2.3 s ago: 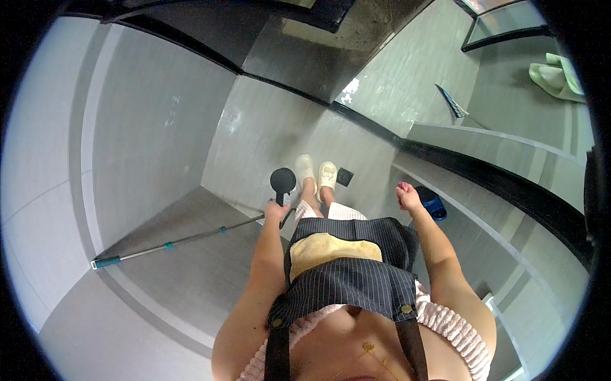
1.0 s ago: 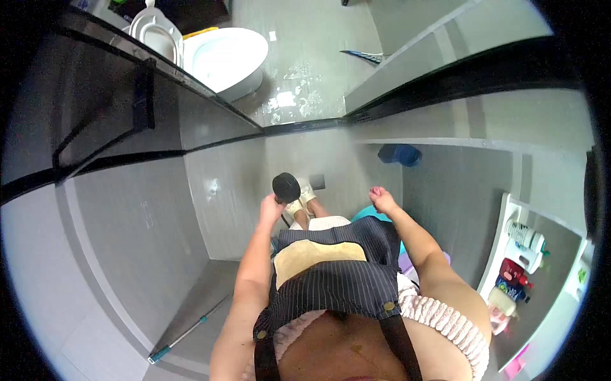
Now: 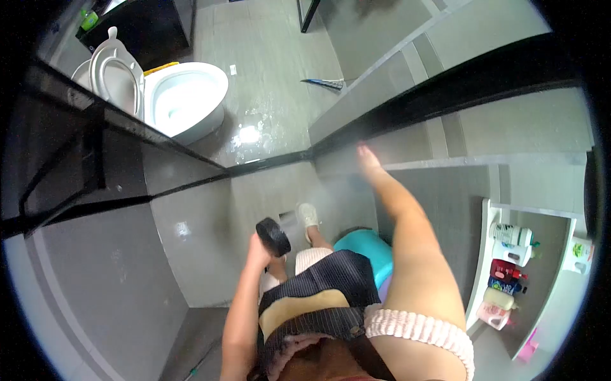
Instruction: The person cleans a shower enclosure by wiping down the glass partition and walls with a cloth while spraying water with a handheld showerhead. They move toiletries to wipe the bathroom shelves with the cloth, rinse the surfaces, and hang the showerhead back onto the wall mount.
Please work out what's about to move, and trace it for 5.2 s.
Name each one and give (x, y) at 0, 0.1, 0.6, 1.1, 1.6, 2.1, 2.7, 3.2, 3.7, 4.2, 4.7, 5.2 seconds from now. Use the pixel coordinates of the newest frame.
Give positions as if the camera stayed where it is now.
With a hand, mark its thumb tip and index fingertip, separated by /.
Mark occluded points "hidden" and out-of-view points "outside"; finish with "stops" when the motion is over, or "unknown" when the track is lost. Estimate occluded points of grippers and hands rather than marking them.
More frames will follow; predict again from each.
black handheld showerhead: (272, 238) (271, 234) (287, 209) (298, 183) (431, 103) hidden hidden hidden (573, 135) (540, 74) (319, 145) (257, 211)
pink cleaning cloth: (361, 149) (356, 149) (358, 152) (530, 94) (570, 97) hidden hidden hidden hidden hidden (516, 102) (389, 140)
left hand: (276, 236)/(277, 232) (275, 234)/(276, 228) (294, 212)/(291, 209) (317, 190)/(315, 185) (450, 162)/(450, 152) unknown
right hand: (365, 166)/(363, 152) (358, 168)/(358, 157) (364, 174)/(362, 163) (531, 122)/(527, 102) (554, 114)/(571, 97) unknown

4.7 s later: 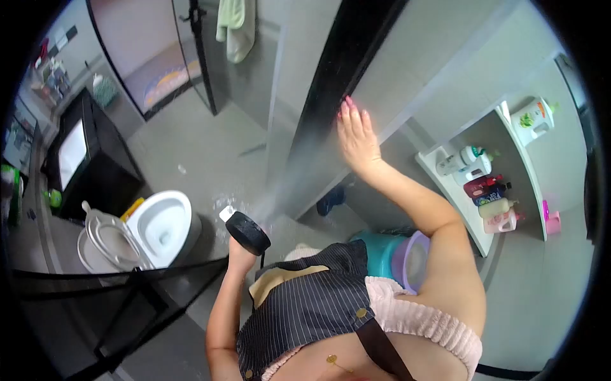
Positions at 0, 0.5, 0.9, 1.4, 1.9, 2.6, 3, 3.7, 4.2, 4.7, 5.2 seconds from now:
black handheld showerhead: (247, 233) (248, 277) (252, 247) (277, 225) (247, 239) (233, 342) (251, 353) (272, 286) (267, 310) outside outside
pink cleaning cloth: (346, 106) (308, 177) (453, 75) (349, 172) (346, 191) (267, 236) (246, 281) (251, 270) (269, 275) (248, 303) (227, 328)
left hand: (263, 234)/(259, 231) (256, 280)/(256, 277) (271, 255)/(268, 255) (295, 237)/(292, 236) (263, 249)/(254, 249) (249, 341)/(246, 344) (266, 348)/(263, 350) (281, 300)/(272, 297) (280, 317)/(273, 319) outside outside
right hand: (344, 134)/(342, 112) (316, 196)/(310, 184) (439, 96)/(455, 78) (354, 166)/(348, 164) (348, 179)/(345, 182) (260, 231)/(261, 233) (235, 277)/(241, 283) (242, 266)/(242, 269) (258, 271)/(263, 278) (232, 303)/(239, 307) (215, 332)/(222, 334)

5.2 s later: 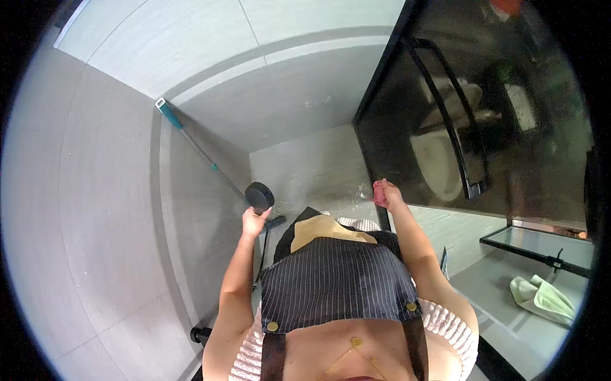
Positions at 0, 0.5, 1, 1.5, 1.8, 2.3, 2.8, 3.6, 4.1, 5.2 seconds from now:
black handheld showerhead: (259, 197) (254, 230) (257, 346) outside outside outside hidden hidden hidden hidden
pink cleaning cloth: (380, 193) (366, 172) (303, 181) (246, 241) (40, 268) hidden hidden hidden hidden hidden
left hand: (270, 209)/(265, 209) (271, 232)/(267, 234) (253, 314)/(248, 315) (266, 367)/(266, 367) outside/(236, 380) outside outside unknown
right hand: (383, 179)/(376, 184) (357, 161)/(355, 166) (290, 178)/(292, 183) (227, 239)/(229, 238) (41, 268)/(43, 265) unknown

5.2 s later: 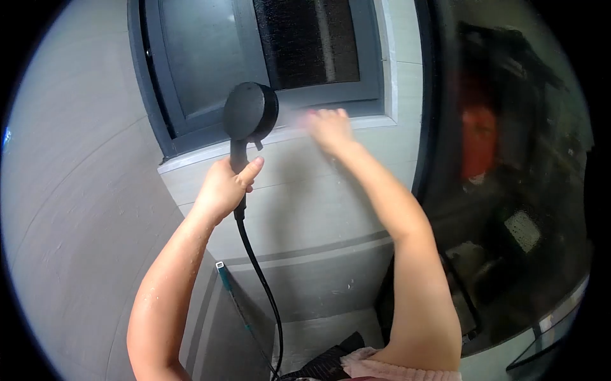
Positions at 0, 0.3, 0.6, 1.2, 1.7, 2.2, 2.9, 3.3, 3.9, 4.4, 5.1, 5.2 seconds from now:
black handheld showerhead: (249, 114) (261, 114) (268, 111) (219, 232) (221, 374) outside hidden hidden hidden hidden hidden hidden
pink cleaning cloth: (305, 120) (354, 116) (346, 177) (355, 306) (256, 311) outside outside hidden hidden hidden hidden hidden
left hand: (264, 158)/(249, 180) (271, 156)/(256, 174) (280, 156)/(264, 172) (238, 256)/(233, 263) (238, 374)/(237, 379) outside unknown
right hand: (315, 128)/(307, 125) (358, 123)/(357, 122) (349, 176)/(351, 179) (351, 300)/(354, 308) (257, 306)/(254, 306) outside unknown

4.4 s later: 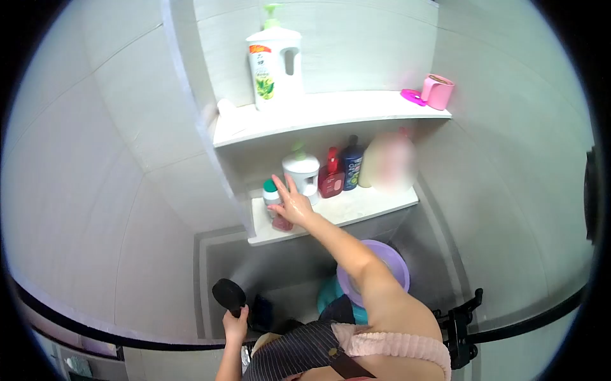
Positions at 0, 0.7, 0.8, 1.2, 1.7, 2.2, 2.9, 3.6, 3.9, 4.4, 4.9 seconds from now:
black handheld showerhead: (229, 295) (284, 263) (288, 245) (312, 148) (324, 100) (268, 130) (241, 148) (222, 181) (218, 188) (241, 184) (243, 188)
pink cleaning cloth: (284, 221) (405, 123) (401, 95) (331, 94) (349, 89) (351, 113) (349, 107) (349, 107) (349, 107) (349, 107) (339, 104)
large white pump bottle with orange and leaf label: (276, 67) (276, 67) (276, 67) (276, 67) (276, 67) (276, 67) (328, 59) (397, 66) stops
white squeeze tube: (229, 117) (229, 117) (229, 117) (229, 117) (229, 117) (229, 117) (229, 117) (229, 117) (231, 120) (388, 67) (379, 75)
left hand: (246, 308)/(243, 308) (294, 279)/(286, 278) (300, 261)/(294, 261) (322, 175)/(314, 183) (337, 131)/(323, 145) (290, 157)/(285, 171) (262, 176)/(258, 187) (246, 204)/(243, 214) (242, 210)/(242, 220) (260, 207)/(255, 214) (261, 215)/(257, 221)
right hand: (271, 206)/(276, 182) (407, 114)/(395, 110) (379, 97)/(382, 96) (332, 106)/(324, 101) (344, 102)/(337, 102) (331, 100)/(330, 102) (344, 48)/(347, 49) (311, 70)/(302, 55) (237, 117)/(223, 118) (383, 72)/(388, 70) (336, 86)/(352, 79)

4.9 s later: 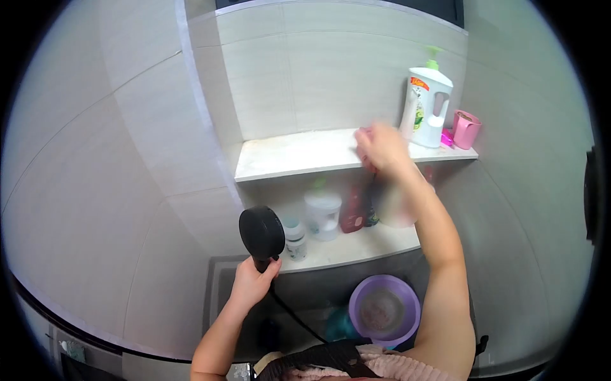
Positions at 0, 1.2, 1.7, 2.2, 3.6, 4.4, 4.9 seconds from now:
black handheld showerhead: (262, 233) (202, 180) (208, 175) (199, 195) (196, 206) (257, 151) (247, 162)
pink cleaning cloth: (366, 148) (244, 157) (248, 166) (258, 156) (266, 144) (363, 153) (265, 136)
left hand: (279, 262)/(275, 267) (218, 208)/(218, 225) (224, 204)/(222, 225) (214, 229)/(211, 245) (215, 239)/(212, 255) (271, 182)/(260, 203) (258, 191)/(251, 211)
right hand: (363, 128)/(379, 119) (243, 167)/(231, 153) (246, 180)/(239, 169) (251, 177)/(250, 167) (241, 154)/(243, 151) (321, 153)/(338, 149) (260, 144)/(253, 137)

